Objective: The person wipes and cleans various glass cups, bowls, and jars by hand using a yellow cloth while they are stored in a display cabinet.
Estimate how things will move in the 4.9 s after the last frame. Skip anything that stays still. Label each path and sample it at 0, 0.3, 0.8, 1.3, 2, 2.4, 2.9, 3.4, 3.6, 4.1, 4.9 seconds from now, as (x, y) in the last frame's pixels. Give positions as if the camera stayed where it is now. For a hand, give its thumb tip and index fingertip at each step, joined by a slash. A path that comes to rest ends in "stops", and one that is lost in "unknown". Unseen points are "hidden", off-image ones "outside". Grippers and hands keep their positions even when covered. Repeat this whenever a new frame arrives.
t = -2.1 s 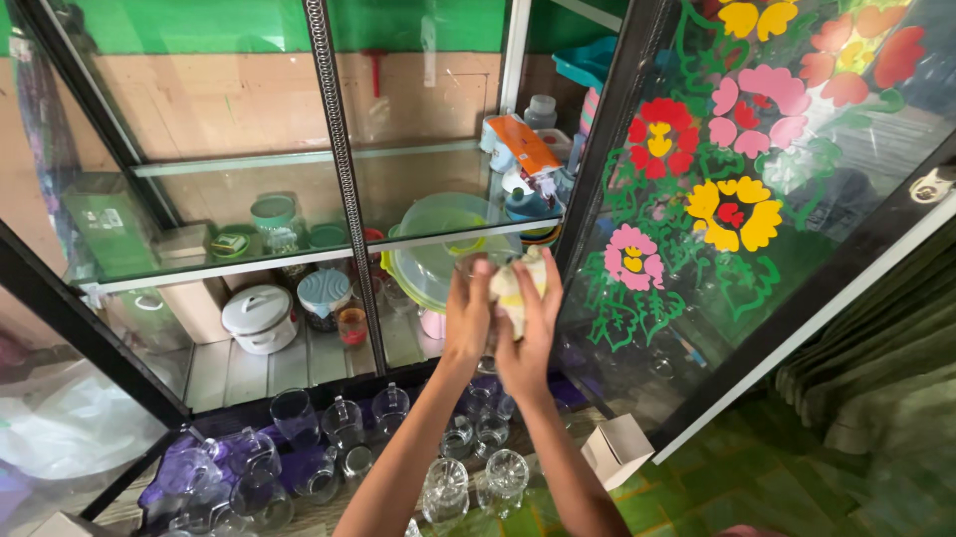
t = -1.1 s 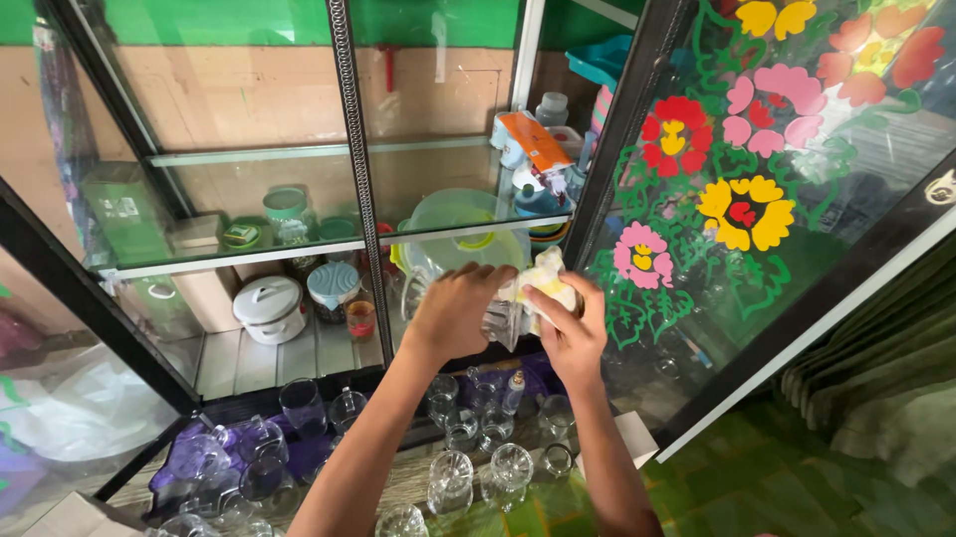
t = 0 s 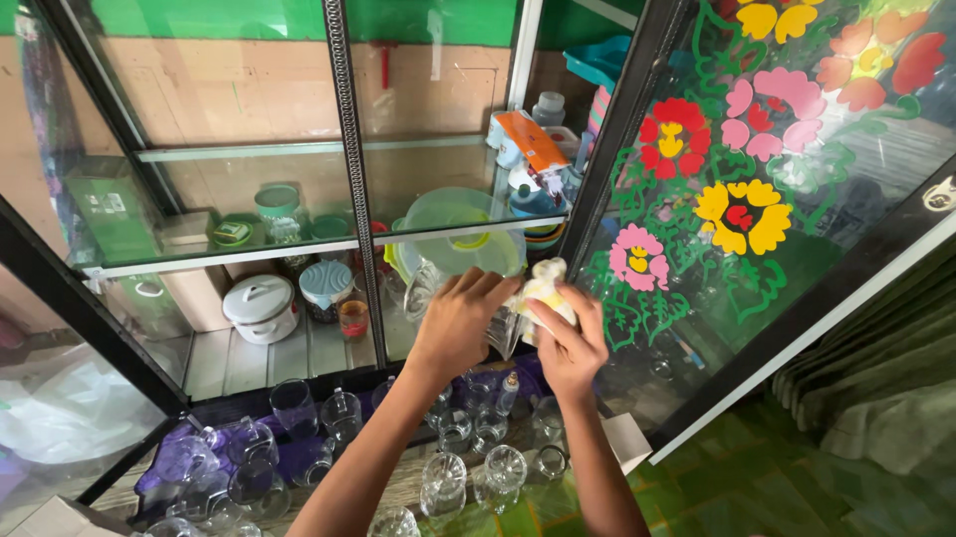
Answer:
clear footed dessert glass: (466, 306) (445, 303) (439, 305) (440, 303) (430, 302) (370, 310) (257, 331) (197, 361) (199, 370) (170, 393) (93, 404)
white and yellow cloth: (544, 297) (508, 341) (504, 336) (489, 334) (481, 286) (406, 274) (281, 318) (215, 355) (202, 357) (248, 368) (181, 425)
left hand: (478, 324)/(515, 280) (465, 320)/(493, 270) (457, 327)/(487, 275) (455, 326)/(485, 275) (457, 310)/(411, 256) (387, 287)/(354, 267) (230, 302)/(229, 287) (118, 339)/(150, 317) (110, 342)/(155, 318) (80, 378)/(153, 351) outside/(50, 385)
right hand: (546, 320)/(536, 302) (518, 337)/(504, 314) (510, 329)/(505, 305) (486, 333)/(482, 311) (484, 292)/(488, 262) (418, 285)/(416, 255) (292, 313)/(285, 284) (224, 355)/(196, 340) (204, 367)/(171, 358) (259, 366)/(246, 336) (196, 423)/(146, 427)

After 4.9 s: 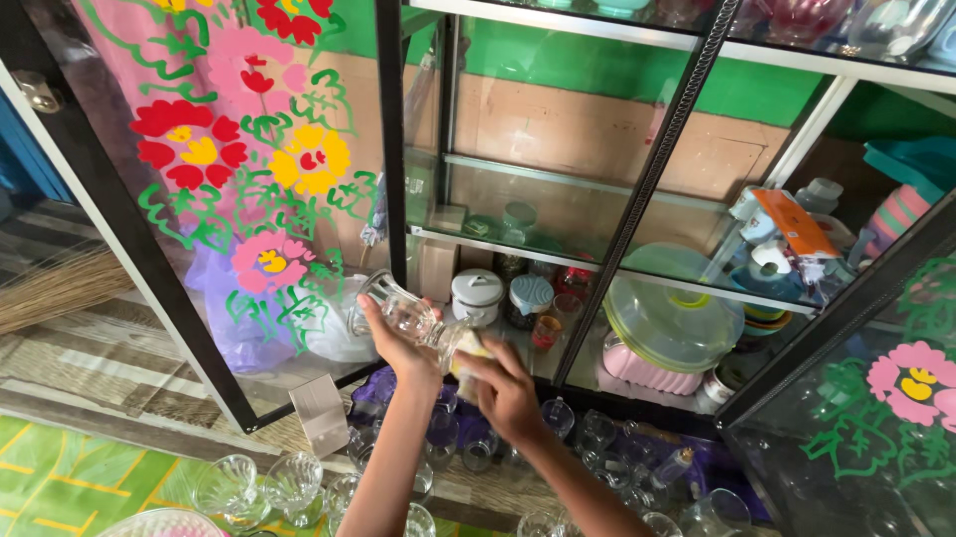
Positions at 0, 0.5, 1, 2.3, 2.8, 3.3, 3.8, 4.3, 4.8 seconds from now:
clear footed dessert glass: (414, 321) (431, 311) (426, 315) (436, 306) (425, 341) (448, 348) (427, 318) (323, 301) (316, 312)
white and yellow cloth: (472, 359) (493, 347) (481, 362) (465, 334) (455, 301) (477, 312) (451, 277) (342, 257) (309, 261)
left hand: (359, 304)/(390, 298) (378, 295)/(405, 285) (375, 299)/(404, 294) (413, 290)/(396, 273) (405, 305)/(389, 277) (422, 305)/(432, 284) (412, 273)/(391, 276) (266, 255)/(315, 253) (268, 255)/(313, 267)
right hand: (477, 362)/(457, 350) (501, 361)/(485, 340) (491, 370)/(476, 351) (467, 354)/(455, 353) (452, 303)/(443, 281) (477, 287)/(475, 301) (469, 249)/(462, 243) (349, 249)/(329, 227) (298, 249)/(309, 244)

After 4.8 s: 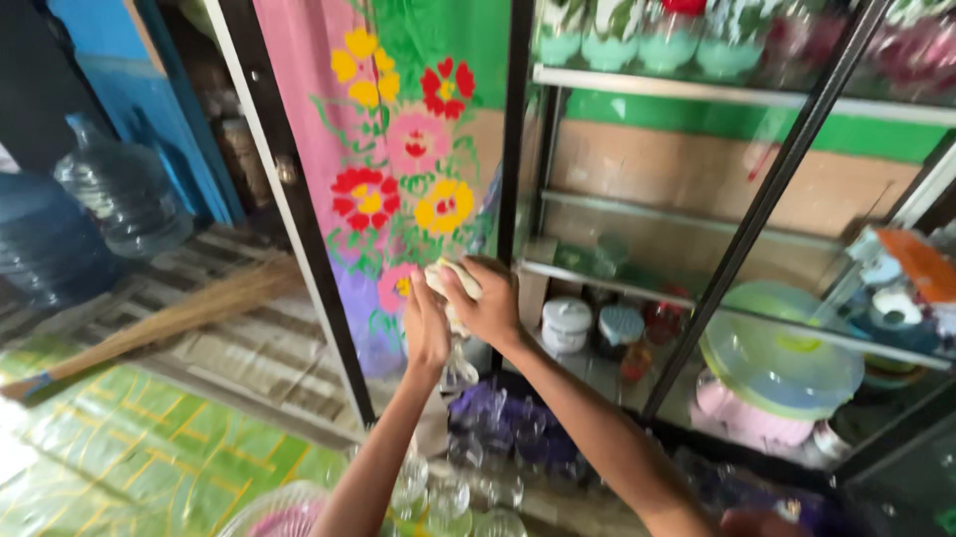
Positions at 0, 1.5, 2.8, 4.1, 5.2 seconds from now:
clear footed dessert glass: (444, 325) (392, 326) (388, 331) (399, 320) (476, 316)
white and yellow cloth: (451, 285) (415, 295) (460, 352) (474, 354) (509, 302)
left hand: (413, 275)/(442, 286) (336, 291)/(382, 274) (412, 325)/(425, 280) (423, 320)/(437, 276) (478, 282)/(451, 282)
right hand: (444, 275)/(451, 271) (417, 283)/(410, 252) (452, 340)/(445, 329) (474, 328)/(459, 324) (513, 291)/(517, 277)

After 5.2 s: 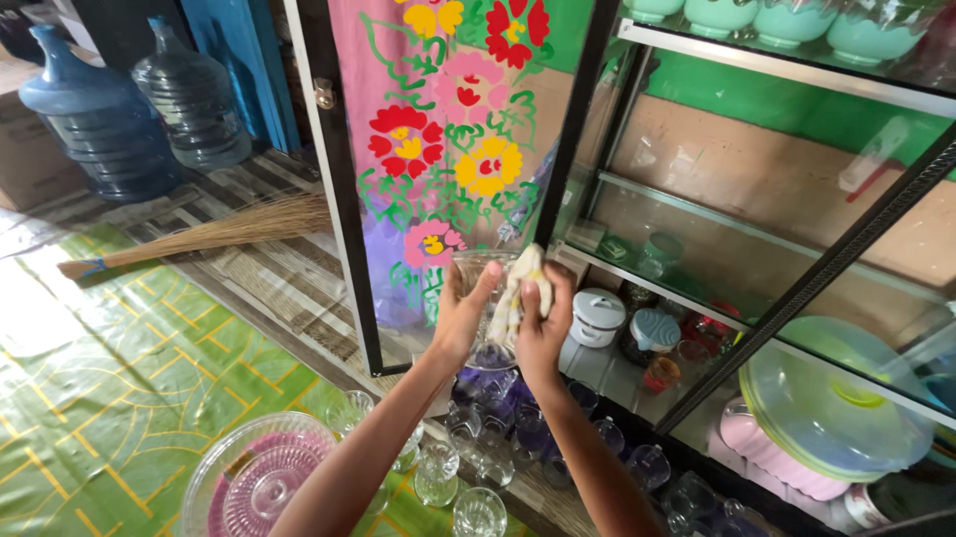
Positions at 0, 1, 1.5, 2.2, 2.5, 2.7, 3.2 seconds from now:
clear footed dessert glass: (485, 303) (488, 306) (506, 306) (490, 289) (486, 275) (482, 264) (518, 277)
white and yellow cloth: (521, 295) (519, 296) (531, 288) (531, 287) (567, 294) (552, 296) (549, 320)
left hand: (493, 267)/(466, 262) (494, 258)/(488, 263) (490, 254)/(507, 271) (428, 244)/(490, 242) (420, 252)/(476, 231) (417, 245)/(468, 222) (463, 236)/(512, 235)
right hand: (528, 284)/(535, 270) (523, 280)/(524, 270) (571, 261)/(542, 246) (532, 278)/(539, 251) (575, 291)/(603, 273) (560, 312)/(593, 282) (565, 323)/(550, 311)

